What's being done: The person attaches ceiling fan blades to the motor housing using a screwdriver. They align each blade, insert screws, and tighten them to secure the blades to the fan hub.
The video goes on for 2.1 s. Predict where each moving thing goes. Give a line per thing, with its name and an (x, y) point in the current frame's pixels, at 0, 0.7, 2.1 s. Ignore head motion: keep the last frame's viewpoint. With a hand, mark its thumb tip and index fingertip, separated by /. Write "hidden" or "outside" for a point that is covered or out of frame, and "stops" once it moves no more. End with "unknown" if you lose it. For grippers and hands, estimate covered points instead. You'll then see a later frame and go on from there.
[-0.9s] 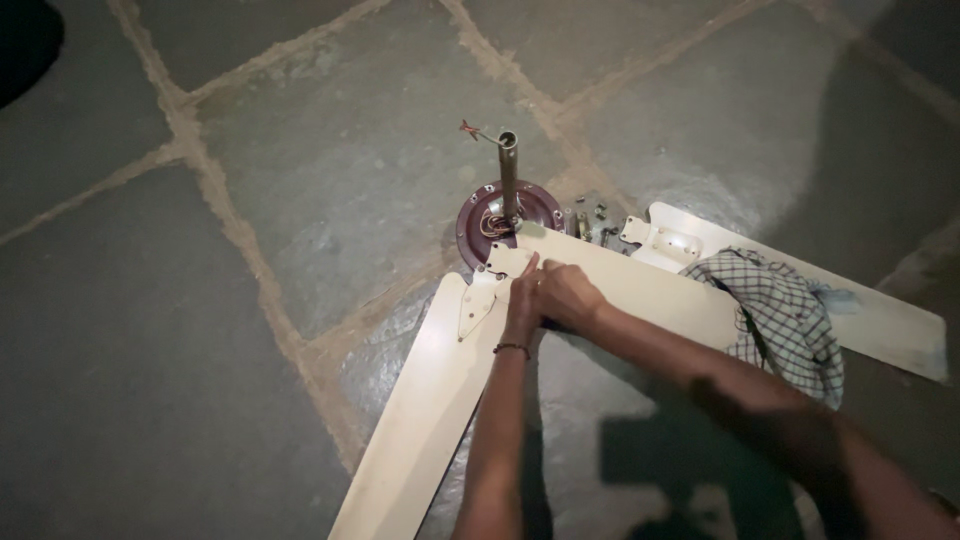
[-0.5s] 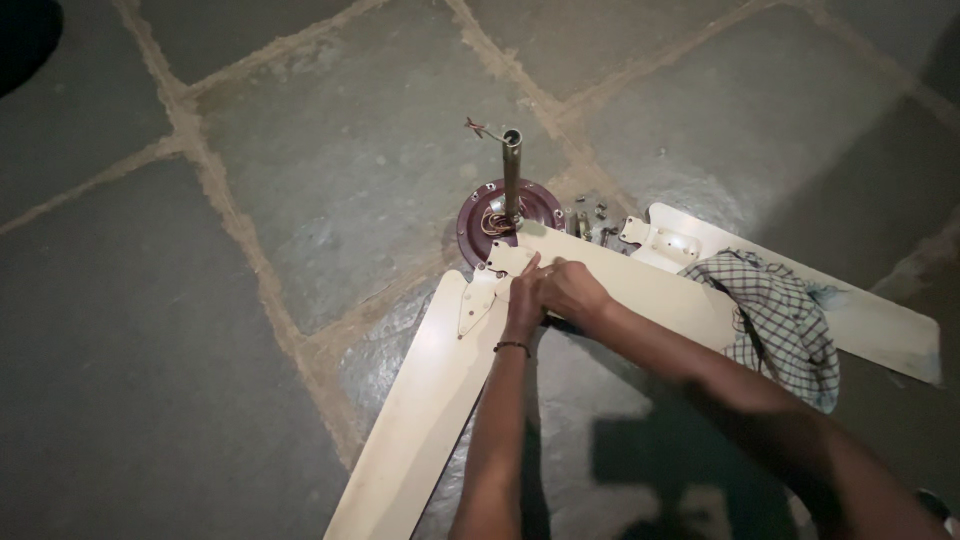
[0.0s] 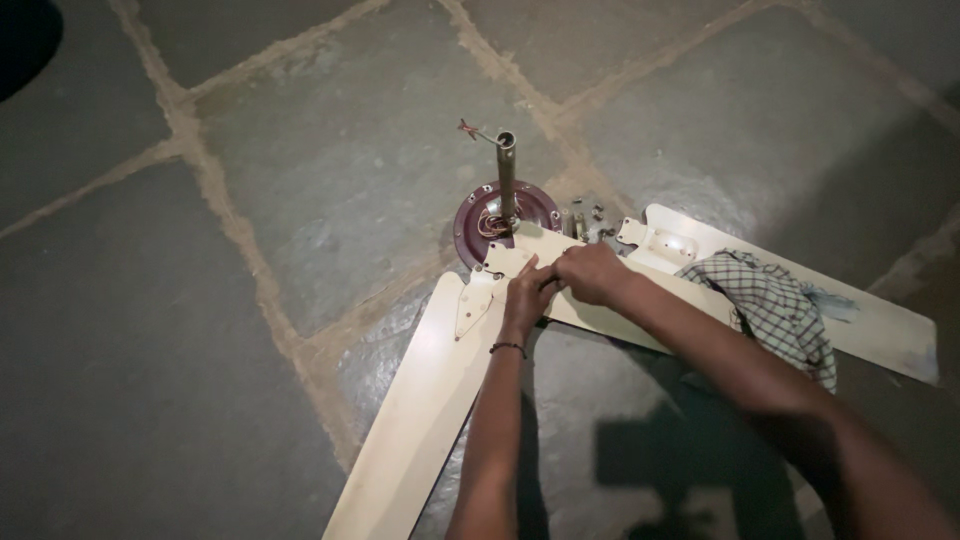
right hand: (574, 283)/(567, 281) (570, 285)/(565, 288) (552, 291)/(558, 286)

